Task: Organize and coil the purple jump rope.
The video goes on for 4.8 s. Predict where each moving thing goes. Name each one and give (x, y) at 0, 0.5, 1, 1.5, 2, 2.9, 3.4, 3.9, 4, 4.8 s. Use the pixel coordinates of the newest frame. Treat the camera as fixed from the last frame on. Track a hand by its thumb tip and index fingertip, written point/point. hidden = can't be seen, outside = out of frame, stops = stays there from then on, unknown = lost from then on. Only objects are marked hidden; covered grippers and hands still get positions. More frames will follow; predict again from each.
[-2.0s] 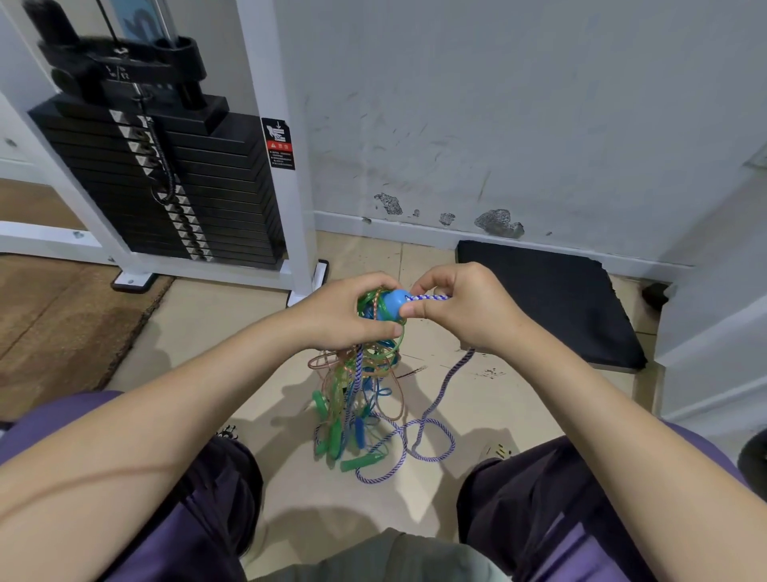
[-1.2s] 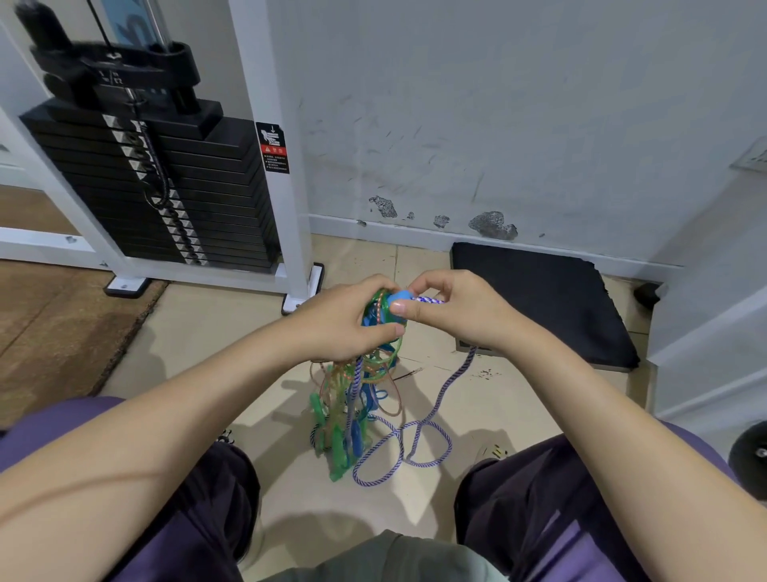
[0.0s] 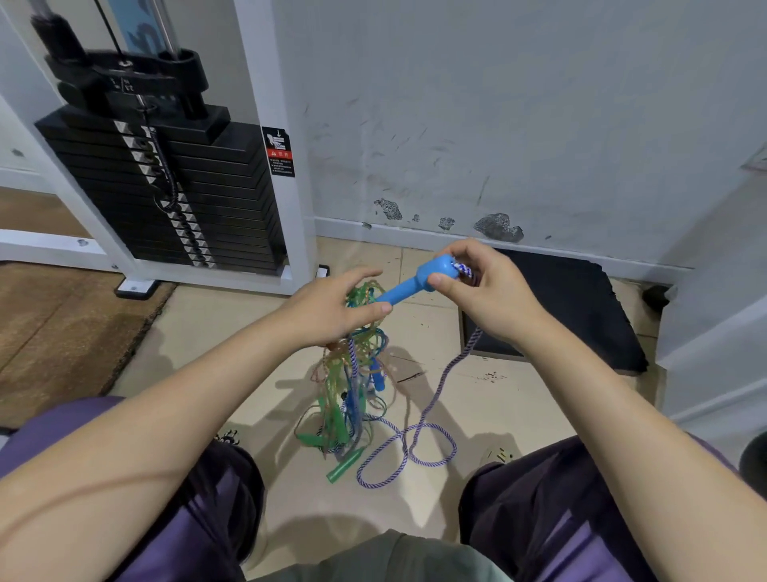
purple striped jump rope with blue handles: (417, 284) (376, 356) (365, 345) (384, 298) (388, 312) (331, 208) (399, 335) (406, 308) (406, 302) (376, 240)
tangled bundle of green and blue jump ropes: (349, 378) (306, 408) stops
left hand: (388, 305)/(380, 270) (371, 238)/(376, 277) (400, 252)/(401, 294) (395, 305)/(389, 312) (411, 325)/(399, 322) (345, 228)/(345, 247) (383, 359)/(370, 366) (398, 330)/(394, 349) (397, 318)/(396, 338) (374, 254)/(375, 274)
right hand: (428, 276)/(437, 265) (407, 307)/(404, 309) (395, 315)/(400, 310) (436, 273)/(434, 267) (417, 269)/(410, 285) (437, 272)/(449, 267) (412, 284)/(424, 269) (413, 300)/(422, 290) (415, 294)/(416, 285) (411, 275)/(417, 292)

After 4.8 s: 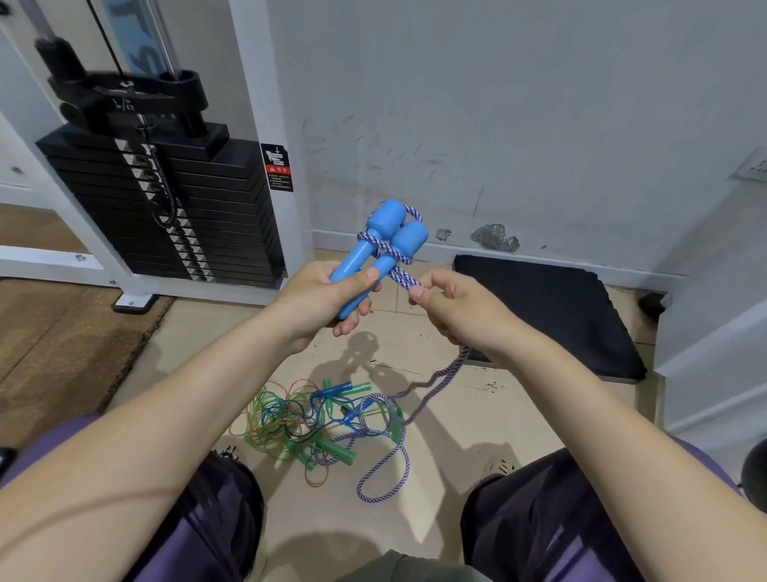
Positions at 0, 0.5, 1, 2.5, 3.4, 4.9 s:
purple striped jump rope with blue handles: (375, 254) (366, 252) (352, 247) (369, 249) (396, 283) (405, 323)
left hand: (374, 268)/(374, 287) (365, 264)/(362, 282) (355, 260)/(349, 277) (374, 262)/(373, 277) (395, 299)/(385, 310) (399, 345)/(386, 346)
right hand: (410, 288)/(417, 304) (416, 291)/(424, 307) (423, 299)/(419, 320) (443, 264)/(457, 262) (414, 297)/(424, 277) (405, 309)/(420, 289)

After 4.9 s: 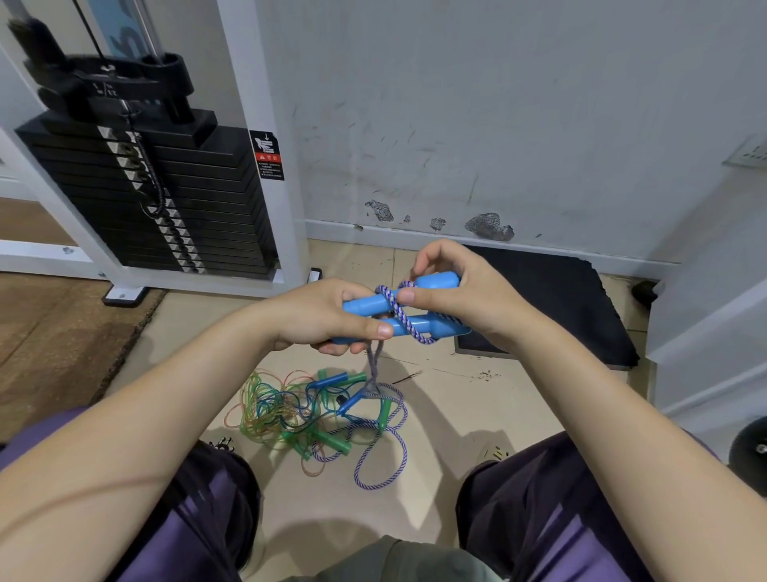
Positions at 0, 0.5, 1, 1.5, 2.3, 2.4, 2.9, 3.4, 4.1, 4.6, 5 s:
purple striped jump rope with blue handles: (398, 312) (392, 273) (388, 263) (346, 236) (402, 343) (401, 338) (366, 233) (336, 223) (402, 330) (399, 331) (388, 272)
left hand: (393, 334)/(379, 335) (395, 296)/(391, 303) (394, 287)/(383, 296) (349, 248)/(338, 266) (391, 363)/(373, 358) (393, 357)/(376, 352) (367, 249)/(363, 271) (341, 233)/(330, 257) (402, 347)/(373, 347) (406, 325)/(374, 345) (384, 266)/(375, 302)
right hand: (397, 297)/(413, 278) (393, 285)/(376, 252) (386, 273)/(393, 292) (396, 276)/(410, 301) (391, 307)/(424, 303) (390, 300)/(414, 305) (389, 289)/(377, 287) (409, 267)/(409, 295) (390, 294)/(413, 288) (391, 294)/(403, 297) (439, 246)/(385, 268)

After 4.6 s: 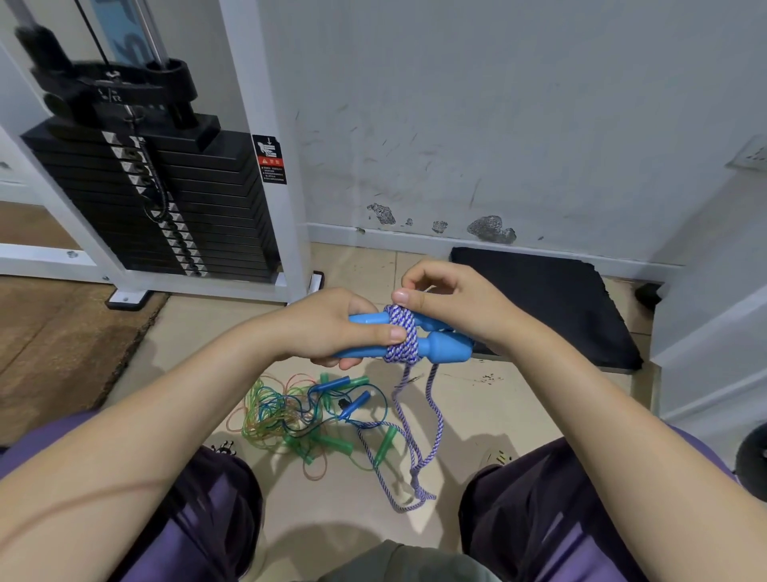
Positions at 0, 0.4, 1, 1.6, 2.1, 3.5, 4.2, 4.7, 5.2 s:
purple striped jump rope with blue handles: (401, 335) (390, 276) (362, 256) (400, 344) (399, 347) (352, 242) (396, 349) (398, 322) (400, 303)
left hand: (409, 329)/(376, 348) (386, 269)/(377, 305) (370, 271)/(353, 291) (393, 371)/(366, 363) (392, 374)/(369, 360) (367, 256)/(348, 281) (388, 370)/(355, 354) (398, 339)/(364, 344) (395, 326)/(375, 336)
right hand: (393, 298)/(405, 300) (441, 250)/(387, 272) (409, 271)/(425, 303) (388, 315)/(426, 283) (390, 317)/(406, 297) (390, 295)/(402, 318) (388, 322)/(414, 293) (393, 281)/(396, 282) (419, 253)/(393, 266)

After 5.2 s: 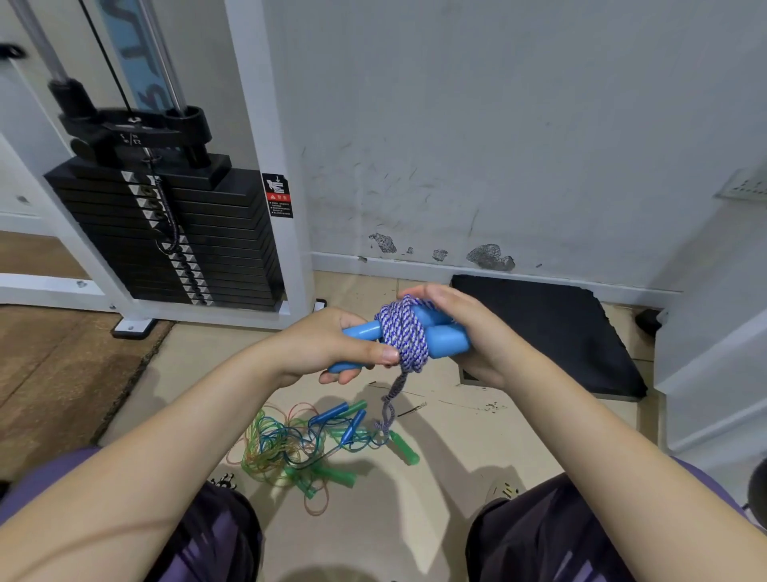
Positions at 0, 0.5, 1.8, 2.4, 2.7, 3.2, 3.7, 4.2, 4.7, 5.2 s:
purple striped jump rope with blue handles: (404, 335) (357, 272) (360, 275) (402, 365) (402, 379) (410, 350) (408, 318) (381, 286) (364, 289) (387, 363)
tangled bundle of green and blue jump ropes: (306, 448) (306, 448) (306, 448) (306, 448) (306, 448) (306, 448) (306, 448) (325, 445) (381, 463) (377, 467)
left hand: (399, 358)/(379, 367) (367, 281)/(348, 305) (373, 295)/(348, 311) (405, 373)/(363, 379) (412, 377)/(358, 385) (411, 341)/(372, 377) (406, 322)/(381, 356) (386, 285)/(374, 322) (385, 297)/(349, 325) (394, 389)/(391, 365)
right hand: (421, 287)/(396, 299) (394, 328)/(400, 332) (402, 328)/(406, 353) (386, 343)/(418, 344) (398, 341)/(425, 321) (418, 307)/(410, 313) (418, 295)/(393, 293) (395, 319)/(390, 307) (411, 322)/(425, 331) (391, 353)/(423, 352)

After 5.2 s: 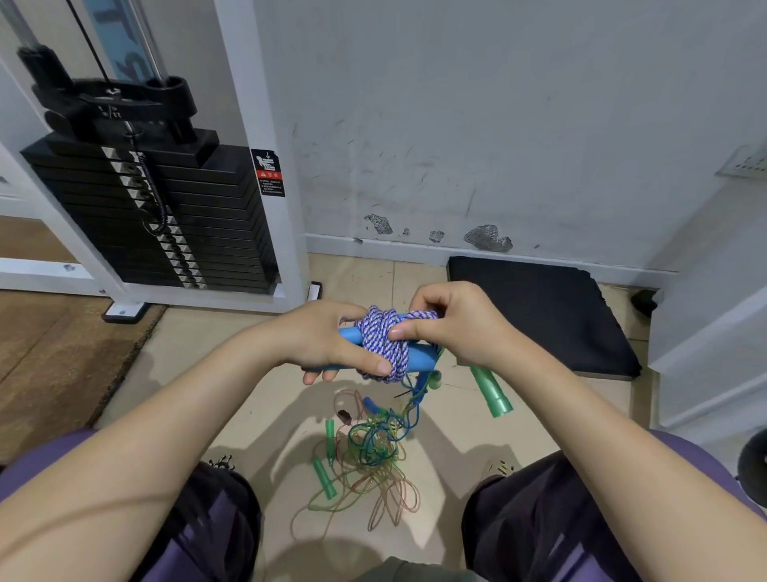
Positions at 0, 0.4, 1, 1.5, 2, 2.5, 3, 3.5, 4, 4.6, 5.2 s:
purple striped jump rope with blue handles: (383, 343) (370, 365) (354, 335) (343, 314) (356, 325) (347, 318) (355, 330) (345, 319) (331, 302) (344, 299) (338, 297)
left hand: (391, 370)/(387, 345) (406, 364)/(394, 340) (384, 315)/(381, 289) (361, 282)/(355, 269) (378, 298)/(373, 279) (365, 292)/(359, 277) (385, 309)/(381, 288) (368, 296)/(367, 281) (344, 272)/(340, 272) (359, 273)/(350, 267) (349, 268)/(343, 265)
right hand: (388, 334)/(420, 332) (373, 346)/(396, 344) (394, 326)/(405, 324) (434, 278)/(397, 286) (422, 280)/(430, 294) (425, 299)/(426, 302) (416, 299)/(406, 304) (424, 305)/(414, 294) (439, 298)/(431, 288) (414, 360)/(430, 344) (418, 295)/(425, 314)

